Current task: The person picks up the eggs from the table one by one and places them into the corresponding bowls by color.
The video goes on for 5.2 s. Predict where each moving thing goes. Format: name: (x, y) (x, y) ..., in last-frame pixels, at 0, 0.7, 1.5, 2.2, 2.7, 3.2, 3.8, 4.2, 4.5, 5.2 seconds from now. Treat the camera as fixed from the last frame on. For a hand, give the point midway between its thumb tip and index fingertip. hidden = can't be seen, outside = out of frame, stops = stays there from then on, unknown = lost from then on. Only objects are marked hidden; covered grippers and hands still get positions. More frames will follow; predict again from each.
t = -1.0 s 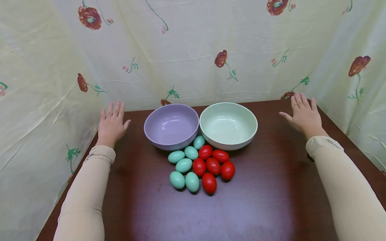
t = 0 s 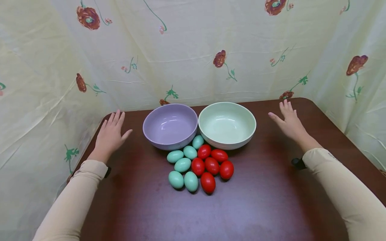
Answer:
left hand: (124, 121) (127, 131) (134, 141) (147, 155) (156, 163) (164, 169) (169, 175) (171, 177) stops
right hand: (276, 108) (266, 111) (260, 117) (255, 120) (254, 122) stops

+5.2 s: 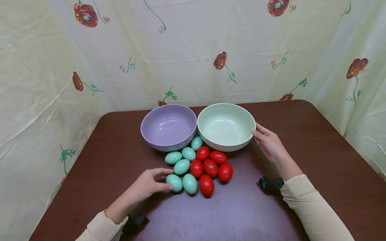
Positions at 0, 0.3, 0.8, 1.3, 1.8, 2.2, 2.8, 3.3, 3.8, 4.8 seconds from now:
mint green egg: (174, 183) (174, 184) (172, 183) (171, 181) (171, 173) (168, 163) (166, 142) (167, 134) (172, 124) (173, 115)
left hand: (172, 181) (173, 182) (172, 183) (170, 180) (169, 172) (166, 161) (164, 140) (165, 132) (170, 122) (171, 113)

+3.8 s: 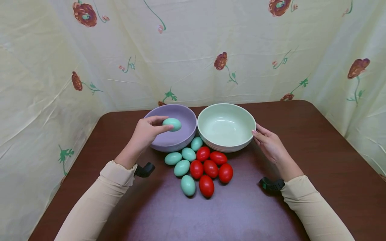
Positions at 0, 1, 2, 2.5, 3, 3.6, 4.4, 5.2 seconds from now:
mint green egg: (172, 125) (174, 117) (176, 109) (178, 112) (179, 117) (178, 121) stops
left hand: (170, 123) (171, 113) (174, 106) (176, 110) (177, 115) (176, 118) stops

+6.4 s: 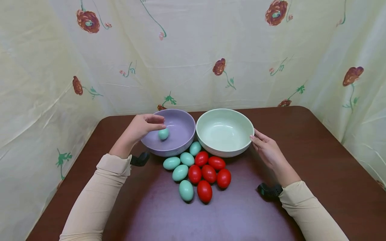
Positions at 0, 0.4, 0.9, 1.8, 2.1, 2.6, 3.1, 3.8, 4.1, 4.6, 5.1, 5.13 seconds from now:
left hand: (163, 123) (160, 131) (157, 144) (173, 172) (178, 178) (183, 183) (184, 185) (186, 188) (186, 188) (189, 190) stops

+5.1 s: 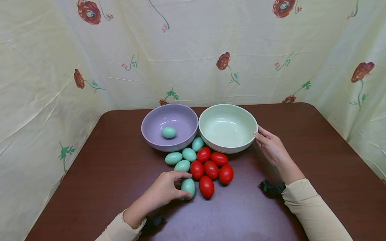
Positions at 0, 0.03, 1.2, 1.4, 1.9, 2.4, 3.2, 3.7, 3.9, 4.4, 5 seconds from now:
mint green egg: (188, 189) (188, 189) (188, 189) (188, 189) (189, 190) (188, 189) (185, 176) (185, 164) (185, 155) (184, 140) (183, 125)
left hand: (191, 188) (191, 188) (191, 189) (191, 189) (191, 190) (191, 189) (187, 175) (186, 162) (186, 153) (185, 138) (183, 121)

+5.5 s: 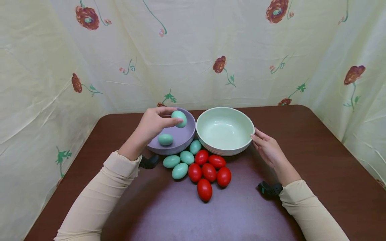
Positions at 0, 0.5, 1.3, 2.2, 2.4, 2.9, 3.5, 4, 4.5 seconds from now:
mint green egg: (179, 119) (177, 113) (180, 109) (181, 116) (182, 118) (181, 122) (181, 125) stops
left hand: (179, 116) (177, 110) (180, 106) (182, 114) (182, 115) (181, 119) (182, 122) stops

